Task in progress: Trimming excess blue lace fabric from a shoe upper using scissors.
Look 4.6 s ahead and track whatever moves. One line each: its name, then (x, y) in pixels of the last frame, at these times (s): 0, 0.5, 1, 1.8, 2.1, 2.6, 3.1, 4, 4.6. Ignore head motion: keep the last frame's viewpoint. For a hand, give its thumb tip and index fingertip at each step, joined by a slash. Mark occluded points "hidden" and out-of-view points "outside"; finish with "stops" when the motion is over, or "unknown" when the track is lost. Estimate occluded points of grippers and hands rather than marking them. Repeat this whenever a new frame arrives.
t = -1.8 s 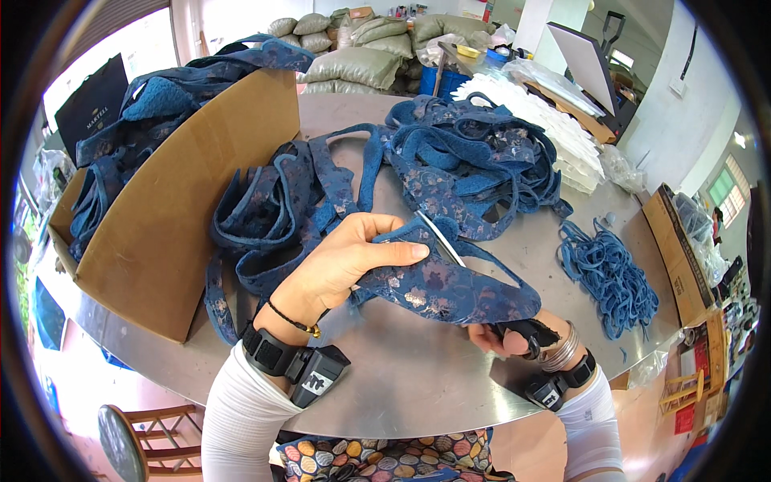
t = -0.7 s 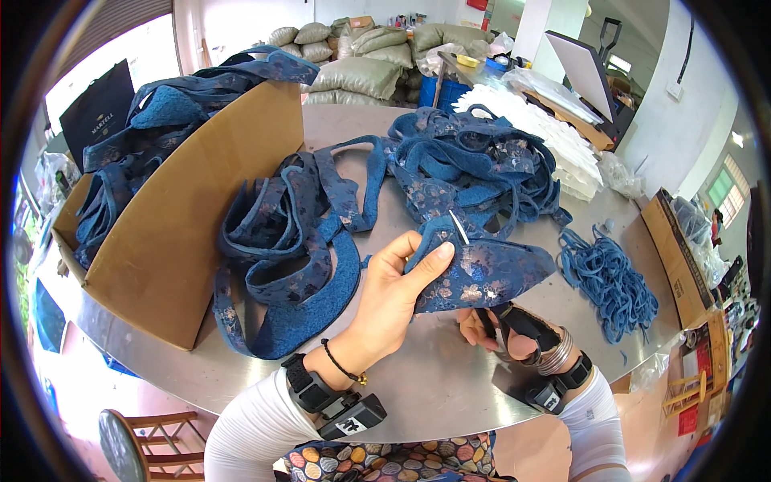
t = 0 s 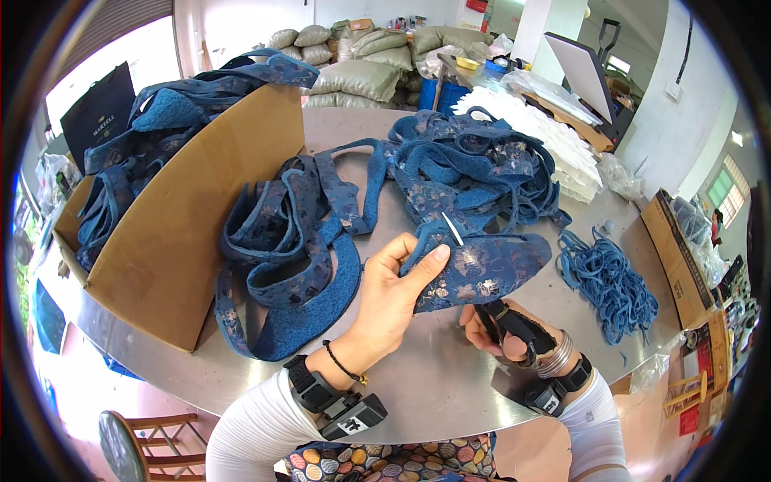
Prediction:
blue floral fabric strip: (478, 268) (451, 291) (447, 307) (446, 309) (462, 246) (434, 278) (418, 263) (422, 275) (429, 290)
black-handled scissors: (467, 258) (465, 272) (465, 288) (468, 292) (494, 248) (465, 284) (480, 270) (469, 287) (474, 294)
left hand: (444, 249)/(438, 262) (428, 258)/(420, 261) (431, 279)/(413, 283) (421, 263)/(414, 263) (398, 220)/(411, 273) (420, 232)/(421, 224) (389, 218)/(391, 214) (403, 221)/(409, 222) (431, 246)/(431, 243)
right hand: (530, 345)/(468, 326) (528, 349)/(494, 347) (513, 363)/(480, 346) (476, 355)/(467, 315) (497, 323)/(481, 301) (476, 359)/(452, 300) (503, 339)/(473, 327) (518, 354)/(462, 328) (507, 354)/(472, 340)

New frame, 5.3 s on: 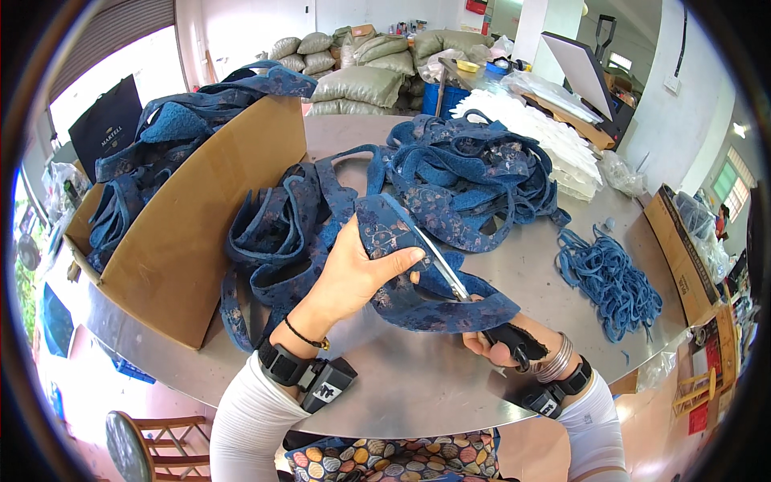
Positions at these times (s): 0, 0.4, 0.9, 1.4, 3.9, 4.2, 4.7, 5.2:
blue floral fabric strip: (412, 287) (409, 288) (413, 283) (415, 289) (425, 279) (428, 280) (439, 290) (437, 292)
left hand: (420, 250)/(405, 231) (419, 252)/(408, 235) (419, 256)/(401, 212) (420, 258)/(406, 215) (416, 241)/(405, 201) (418, 243)/(404, 198) (432, 255)/(417, 203) (432, 255)/(414, 204)
right hand: (483, 359)/(478, 345) (485, 361)/(472, 334) (477, 350)/(466, 340) (493, 363)/(465, 333) (468, 338)/(456, 320) (468, 331)/(454, 328) (484, 303)/(456, 291) (464, 345)/(450, 293)

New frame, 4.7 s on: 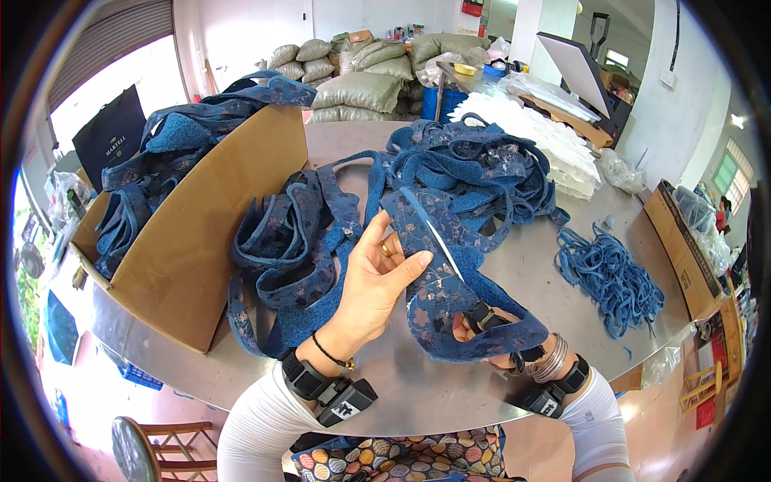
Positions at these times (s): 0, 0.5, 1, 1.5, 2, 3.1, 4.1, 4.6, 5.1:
blue floral fabric strip: (438, 289) (436, 292) (421, 290) (426, 290) (425, 288) (414, 289) (434, 292) (430, 297) (428, 294)
left hand: (430, 255)/(415, 207) (430, 256)/(413, 207) (397, 233)/(403, 210) (417, 242)/(399, 234) (418, 238)/(403, 203) (401, 235)/(402, 232) (434, 258)/(417, 213) (431, 262)/(412, 205) (408, 238)/(415, 216)
right hand: (483, 302)/(456, 291) (464, 344)/(450, 293) (458, 344)/(453, 329) (465, 337)/(444, 309) (465, 358)/(459, 328) (457, 355)/(448, 320) (463, 355)/(448, 326) (456, 354)/(454, 321) (453, 356)/(450, 327)

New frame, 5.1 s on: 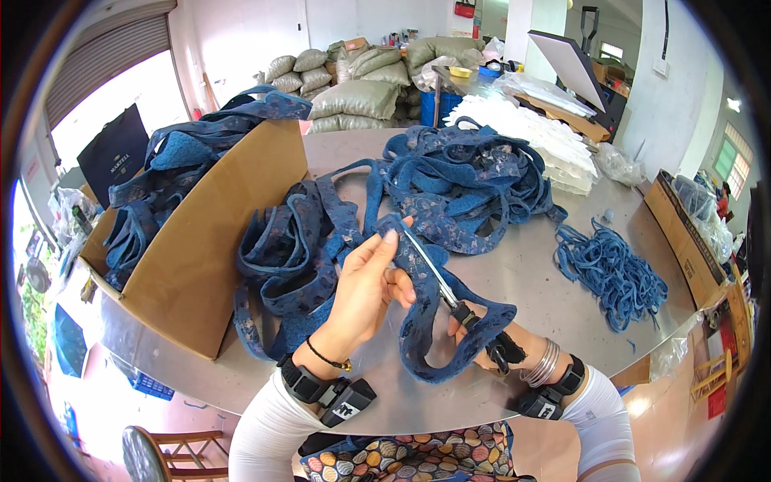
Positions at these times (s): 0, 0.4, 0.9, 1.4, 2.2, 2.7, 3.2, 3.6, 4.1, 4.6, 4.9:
blue floral fabric strip: (424, 295) (424, 295) (432, 299) (429, 301) (421, 304) (431, 302) (432, 303) (435, 295) (437, 286) (431, 270) (429, 275)
black-handled scissors: (454, 304) (455, 303) (459, 306) (458, 305) (453, 308) (457, 308) (459, 308) (460, 301) (442, 282) (423, 276) (422, 277)
left hand: (402, 242)/(410, 221) (408, 246)/(403, 212) (422, 259)/(405, 209) (422, 259)/(404, 207) (390, 231)/(408, 225) (421, 260)/(421, 227) (422, 258)/(422, 226) (425, 257)/(429, 230) (401, 245)/(399, 254) (378, 241)/(384, 244) (374, 243)/(380, 247)
right hand: (452, 355)/(449, 327) (453, 357)/(447, 322) (456, 358)/(443, 324) (463, 362)/(448, 321) (448, 354)/(447, 328) (465, 328)/(445, 334) (459, 361)/(454, 336) (451, 347)/(453, 327) (439, 321)/(436, 307) (434, 309)/(449, 287) (438, 304)/(447, 288)

